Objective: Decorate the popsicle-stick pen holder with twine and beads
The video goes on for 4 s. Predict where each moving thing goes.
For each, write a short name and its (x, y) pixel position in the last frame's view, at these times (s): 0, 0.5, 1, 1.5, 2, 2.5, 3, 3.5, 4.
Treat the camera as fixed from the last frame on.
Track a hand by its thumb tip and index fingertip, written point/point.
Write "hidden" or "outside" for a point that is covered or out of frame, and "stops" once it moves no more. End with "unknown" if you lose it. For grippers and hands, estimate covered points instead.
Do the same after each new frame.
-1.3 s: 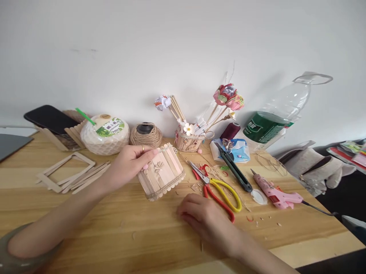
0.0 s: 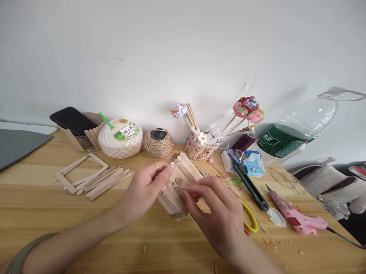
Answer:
popsicle-stick pen holder: (180, 185) (180, 186) (179, 185) (180, 187) (179, 188) (179, 188) (175, 175) (168, 165) (171, 167)
small wooden petal piece: (181, 191) (182, 192) (182, 190) (181, 191) (181, 192) (180, 193) (174, 184) (165, 170) (168, 173)
left hand: (172, 167)/(168, 181) (173, 168)/(170, 183) (172, 167)/(168, 183) (173, 168)/(169, 185) (172, 168)/(167, 187) (173, 168)/(166, 187) (163, 157)/(161, 172) (155, 147)/(148, 164) (159, 150)/(157, 165)
right hand: (190, 190)/(187, 194) (188, 193)/(186, 197) (190, 194)/(186, 194) (186, 198)/(182, 195) (189, 198)/(184, 194) (188, 195)/(183, 195) (212, 184)/(211, 181) (198, 202)/(193, 206) (194, 201)/(193, 208)

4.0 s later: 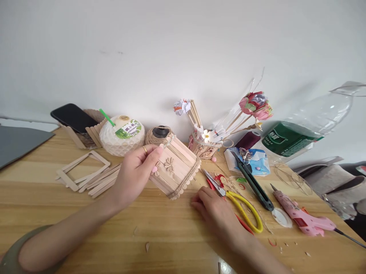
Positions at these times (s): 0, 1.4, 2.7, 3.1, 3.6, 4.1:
popsicle-stick pen holder: (174, 166) (174, 166) (180, 178) (180, 178) (180, 180) (180, 181)
left hand: (162, 148)/(160, 163) (161, 149)/(156, 166) (168, 160)/(167, 176) (167, 159)/(166, 176) (167, 161)/(166, 178) (168, 161)/(166, 180)
right hand: (197, 200)/(197, 207) (190, 209)/(186, 213) (188, 183)/(186, 189) (194, 188)/(187, 185) (192, 188)/(184, 190) (191, 186)/(184, 189)

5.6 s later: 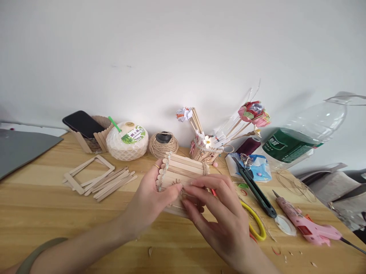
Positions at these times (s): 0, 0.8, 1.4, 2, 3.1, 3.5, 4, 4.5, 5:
popsicle-stick pen holder: (183, 183) (184, 184) (183, 184) (183, 185) (185, 187) stops
left hand: (183, 179)/(180, 160) (174, 178)/(175, 161) (186, 183)/(183, 162) (184, 185)/(180, 164) (185, 186)/(182, 162) (183, 184)/(182, 160) (174, 173)/(178, 164) (161, 174)/(177, 157) (162, 173)/(173, 157)
right hand: (191, 198)/(185, 191) (194, 194)/(189, 195) (192, 195)/(185, 195) (190, 197)/(183, 199) (197, 214)/(192, 219) (198, 213)/(194, 222) (209, 203)/(210, 204) (198, 204)/(194, 199) (209, 196)/(209, 207)

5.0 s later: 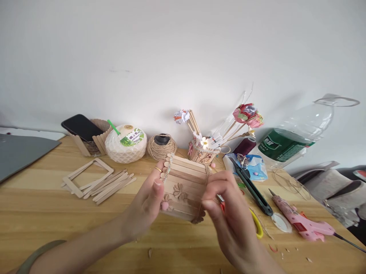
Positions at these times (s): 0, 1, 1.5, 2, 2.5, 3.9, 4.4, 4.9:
popsicle-stick pen holder: (184, 188) (175, 211) (172, 205) (172, 203) (171, 203) (171, 202) (172, 198) (173, 182)
left hand: (161, 173)/(172, 158) (182, 177)/(175, 201) (179, 173)/(178, 200) (177, 170)/(178, 198) (176, 169)/(179, 197) (173, 170)/(170, 192) (158, 153)/(182, 173) (164, 180)/(179, 175)
right hand: (206, 195)/(206, 204) (186, 211)/(198, 213) (180, 207)/(193, 209) (180, 202)/(193, 204) (181, 200)/(193, 201) (195, 205)/(191, 199) (203, 194)/(207, 206) (195, 189)/(198, 202)

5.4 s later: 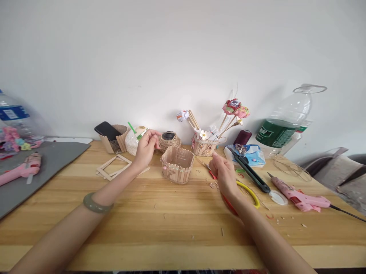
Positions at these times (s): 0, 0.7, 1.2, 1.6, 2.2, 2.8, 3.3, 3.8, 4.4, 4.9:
short wooden stick sliver: hidden hidden hidden hidden hidden hidden hidden hidden (204, 182) (196, 194)
left hand: (159, 135)/(162, 135) (148, 144)/(152, 148) (154, 159)/(158, 160) (150, 157)/(154, 156) (147, 165)/(150, 165) (145, 164)/(149, 164) (152, 158)/(154, 157) (185, 184)/(193, 191) (203, 190)/(203, 184) (198, 189)/(196, 191)
right hand: (213, 152)/(220, 171) (222, 152)/(217, 154) (228, 151)/(224, 150) (215, 155)/(216, 161) (223, 152)/(227, 167) (217, 154)/(217, 153) (220, 170)/(219, 171) (215, 186)/(212, 191) (207, 184)/(205, 188) (221, 196)/(216, 199)

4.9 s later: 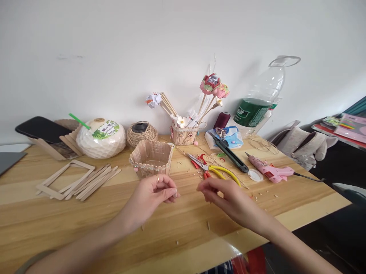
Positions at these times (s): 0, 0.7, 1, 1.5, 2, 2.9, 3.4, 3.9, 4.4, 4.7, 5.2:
red and yellow scissors: (214, 172) (214, 172) (214, 172) (214, 172) (214, 172) (214, 172) (216, 175) (219, 203) (218, 206) (216, 205) (213, 203)
short wooden stick sliver: (176, 195) (177, 192) (180, 197) (179, 201) (175, 196) (173, 186) (173, 181) (179, 169) (179, 165) stops
short wooden stick sliver: hidden hidden hidden (181, 203) (185, 207) (191, 197) stops
left hand: (178, 190)/(176, 191) (179, 192)/(176, 191) (181, 195)/(179, 195) (184, 199)/(181, 195) (177, 192)/(176, 183) (175, 188)/(172, 184) (174, 180)/(173, 185) (181, 169)/(179, 171) (183, 165)/(181, 170) stops
right hand: (204, 189)/(200, 194) (214, 187)/(210, 181) (180, 200)/(181, 206) (178, 206)/(181, 211) (184, 204)/(188, 210) unknown

